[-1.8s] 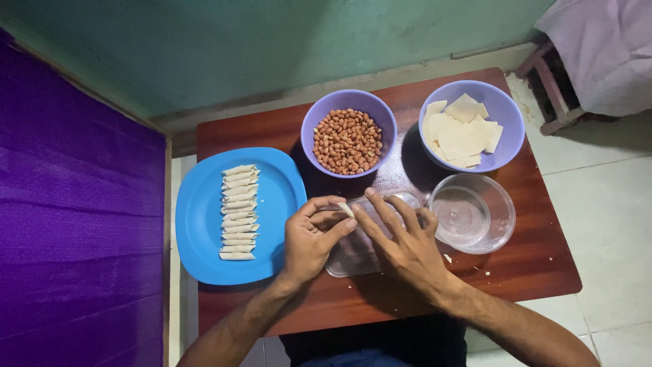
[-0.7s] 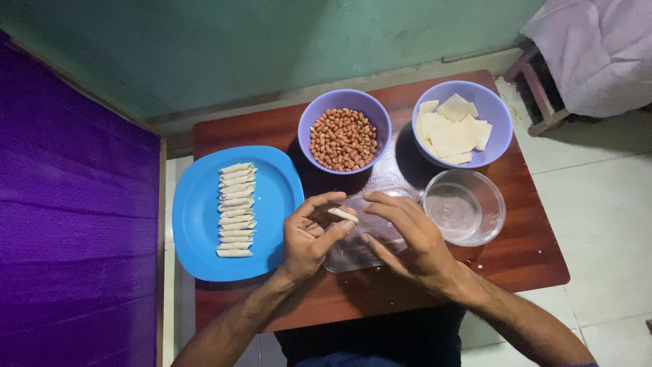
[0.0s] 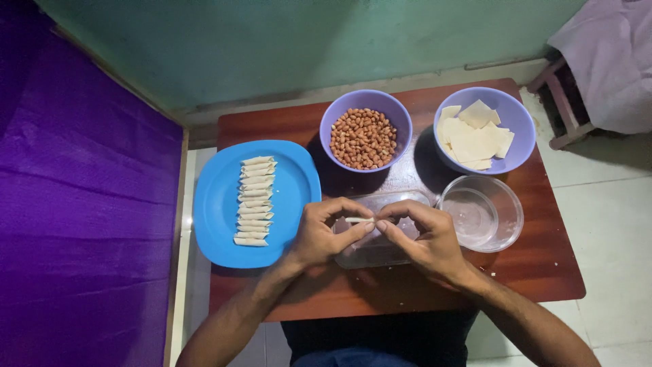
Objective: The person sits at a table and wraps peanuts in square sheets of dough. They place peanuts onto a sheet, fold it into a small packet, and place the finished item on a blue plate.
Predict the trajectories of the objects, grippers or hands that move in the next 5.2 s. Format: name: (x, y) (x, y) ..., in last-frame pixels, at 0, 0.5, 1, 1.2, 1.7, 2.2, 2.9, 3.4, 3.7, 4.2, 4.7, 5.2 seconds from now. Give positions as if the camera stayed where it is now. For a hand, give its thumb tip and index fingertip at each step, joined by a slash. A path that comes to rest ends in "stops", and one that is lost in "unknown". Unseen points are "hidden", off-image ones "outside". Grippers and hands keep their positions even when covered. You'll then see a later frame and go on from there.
rolled dough packet: (362, 220) (324, 229) (248, 208) (248, 200) (247, 195) (250, 195) hidden hidden hidden hidden hidden hidden
left hand: (372, 224)/(370, 212) (322, 233)/(321, 227) (240, 211)/(239, 206) (236, 204)/(235, 198) (235, 203)/(235, 194) (233, 200)/(236, 197) (281, 180)/(258, 201) (402, 146)/(408, 138) (463, 131)/(469, 120) (469, 120)/(468, 116) (457, 124)/(457, 119) (487, 133)/(499, 86)
right hand: (377, 223)/(375, 217) (333, 234)/(330, 225) (267, 210)/(262, 205) (268, 201)/(262, 198) (269, 202)/(265, 198) (271, 198)/(269, 194) (284, 216)/(297, 218) (514, 113)/(518, 98) (519, 129)/(516, 122) (486, 160)/(480, 141) (482, 165)/(475, 140) (510, 111)/(519, 111)

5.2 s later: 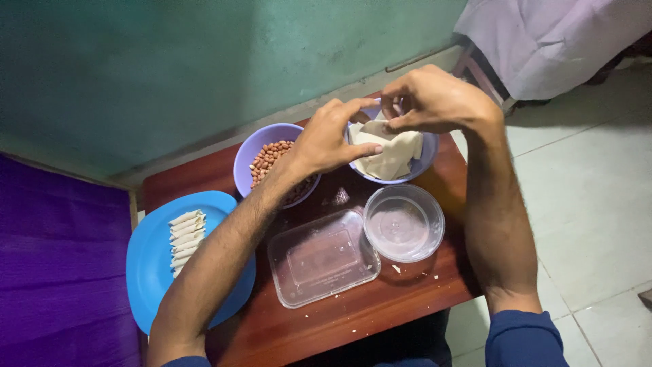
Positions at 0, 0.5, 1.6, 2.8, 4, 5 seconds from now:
square dough sheet: (378, 128) (375, 123) (372, 95) (373, 89) (375, 106) (405, 99)
left hand: (380, 151)/(379, 103) (373, 117)/(365, 138) (363, 106)/(371, 134) (372, 115)/(368, 129) (382, 120)/(384, 113) (400, 181)/(395, 128)
right hand: (392, 126)/(398, 125) (387, 128)/(395, 127) (380, 92)/(381, 87) (371, 92)/(389, 97) (377, 110)/(375, 100) (399, 81)/(403, 74)

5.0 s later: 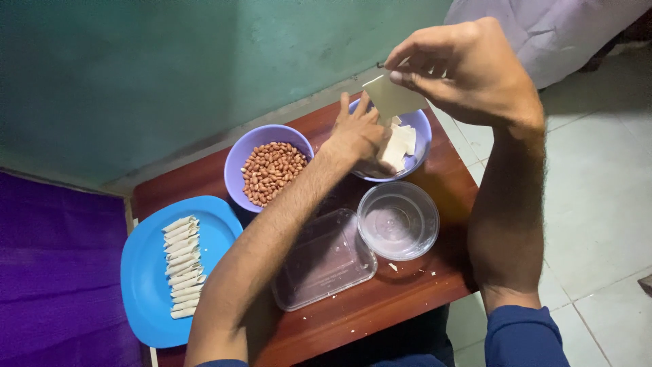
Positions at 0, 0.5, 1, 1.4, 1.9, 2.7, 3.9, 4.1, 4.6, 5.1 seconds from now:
square dough sheet: (394, 96) (394, 95) (393, 96) (405, 87) (380, 109) (371, 110) (370, 102) (374, 108) (393, 105) (385, 110)
small stack of dough sheets: hidden hidden hidden (367, 128) (366, 109) (353, 111) (354, 104) (360, 109) (372, 144) (369, 134)
left hand: (395, 178)/(388, 125) (380, 179)/(387, 139) (372, 174)/(387, 143) (378, 155)/(375, 141) (375, 110)/(370, 96) (366, 111)/(348, 86) (359, 98)/(341, 82) (360, 108)/(347, 86) (380, 142)/(373, 120) (379, 113)/(373, 120)
right hand: (388, 78)/(391, 71) (387, 80)/(388, 69) (386, 82)/(387, 71) (402, 74)/(401, 64) (385, 92)/(376, 83) (381, 109)/(382, 98) (379, 111)/(392, 106) (383, 106)/(394, 106) (397, 97)/(403, 96) (393, 98)/(381, 85)

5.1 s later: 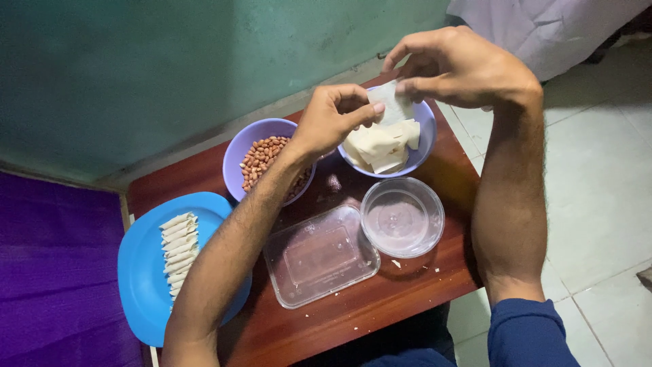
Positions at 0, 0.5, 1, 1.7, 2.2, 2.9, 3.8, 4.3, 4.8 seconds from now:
thin dough sheet: hidden hidden (375, 162) (380, 164) (389, 134) (375, 147) (381, 148) (384, 147) (390, 129)
left hand: (384, 108)/(377, 114) (367, 116)/(367, 116) (353, 124)/(359, 115) (359, 131)/(365, 124) (383, 137)/(385, 99) (363, 160)/(368, 114) (360, 152)/(366, 126) (360, 150)/(367, 127) (373, 155)/(370, 126)
right hand: (399, 92)/(387, 78) (396, 91)/(398, 90) (385, 164)/(378, 159) (382, 164)/(375, 157) (386, 124)/(380, 113) (387, 165)/(388, 163) (393, 151)/(396, 147) (397, 170)/(406, 167) (400, 128)/(387, 128)

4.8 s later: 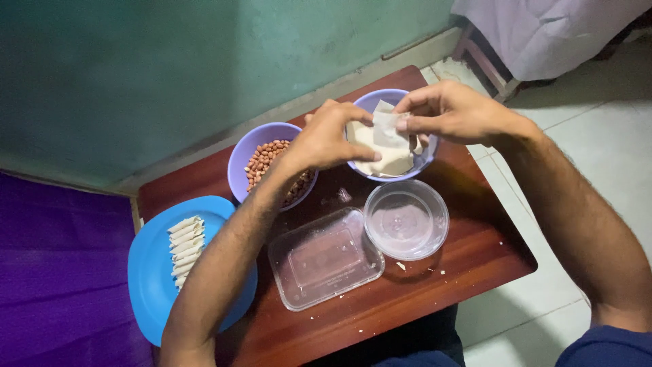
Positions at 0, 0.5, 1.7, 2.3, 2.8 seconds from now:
thin dough sheet: (390, 131) (388, 134) (378, 146) (385, 141) (376, 150)
left hand: (375, 156)/(372, 127) (376, 132)/(375, 123) (370, 139)/(369, 137) (369, 143)/(372, 129) (368, 149)/(375, 124)
right hand: (401, 129)/(388, 129) (394, 127)/(396, 134) (396, 161)/(398, 152) (393, 143)/(393, 140) (391, 155)/(385, 152)

